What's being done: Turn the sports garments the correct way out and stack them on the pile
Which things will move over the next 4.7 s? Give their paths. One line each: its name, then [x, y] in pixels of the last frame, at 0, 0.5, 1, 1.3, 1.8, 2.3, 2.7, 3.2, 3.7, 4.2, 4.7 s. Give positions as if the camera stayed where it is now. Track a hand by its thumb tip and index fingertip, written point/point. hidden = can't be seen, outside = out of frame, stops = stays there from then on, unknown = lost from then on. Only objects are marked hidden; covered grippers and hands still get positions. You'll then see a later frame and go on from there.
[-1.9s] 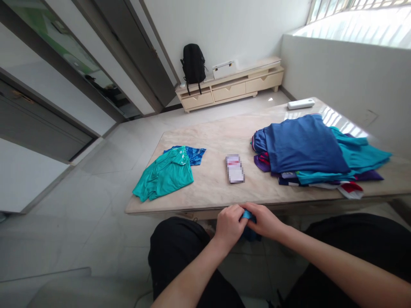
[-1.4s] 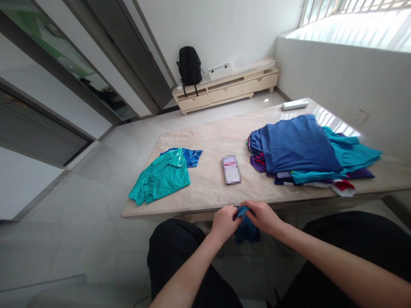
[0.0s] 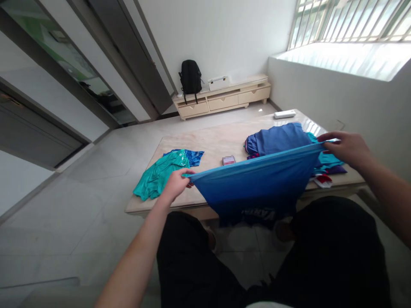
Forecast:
blue gradient sports shirt with white lettering: [255, 187] [256, 210] [259, 268] [258, 256] [257, 251] [256, 251] [254, 245] [251, 239] [252, 243] stops
left hand: [192, 180]/[197, 175] [170, 214]/[176, 212] [218, 218]/[231, 218] [249, 227]/[255, 214] [250, 221]/[251, 217] [250, 221]/[252, 211] [248, 212]/[254, 211] [242, 214]/[247, 215] [245, 218]/[251, 222] [244, 218]/[249, 221] [244, 222]/[248, 226]

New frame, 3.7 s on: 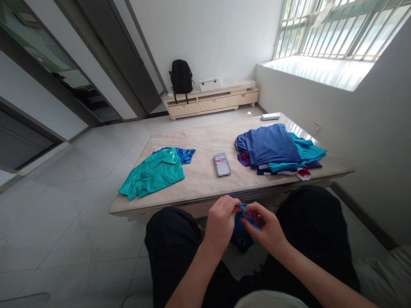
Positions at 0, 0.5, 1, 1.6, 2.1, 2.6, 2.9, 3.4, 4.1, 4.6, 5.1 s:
blue gradient sports shirt with white lettering: [242, 228] [241, 227] [243, 229] [243, 243] [242, 222] [235, 215] [232, 221] [234, 226] [228, 221] [259, 153] outside
left hand: [236, 205]/[241, 209] [236, 205]/[240, 208] [235, 210]/[239, 213] [229, 212]/[235, 213] [214, 212]/[218, 209] [205, 220]/[209, 218] [202, 226]/[206, 225] [199, 226]/[202, 225] [181, 221]/[184, 216] [207, 81]/[207, 83] unknown
right hand: [244, 220]/[245, 216] [242, 226]/[251, 234] [245, 239]/[247, 240] [255, 266]/[260, 261] [268, 218]/[268, 220] [271, 201]/[268, 202] [268, 206]/[260, 203] [270, 220]/[268, 225] [268, 205]/[259, 200] [326, 48]/[319, 66] unknown

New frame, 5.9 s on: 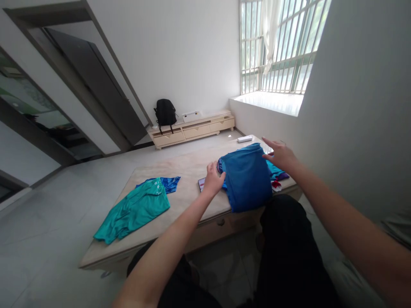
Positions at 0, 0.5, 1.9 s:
blue gradient sports shirt with white lettering: [247, 179] [246, 184] [236, 231]
left hand: [225, 174]/[223, 165] [233, 252]/[236, 258] [220, 255]/[227, 247]
right hand: [263, 157]/[261, 148] [248, 210]/[250, 213] [238, 232]/[241, 237]

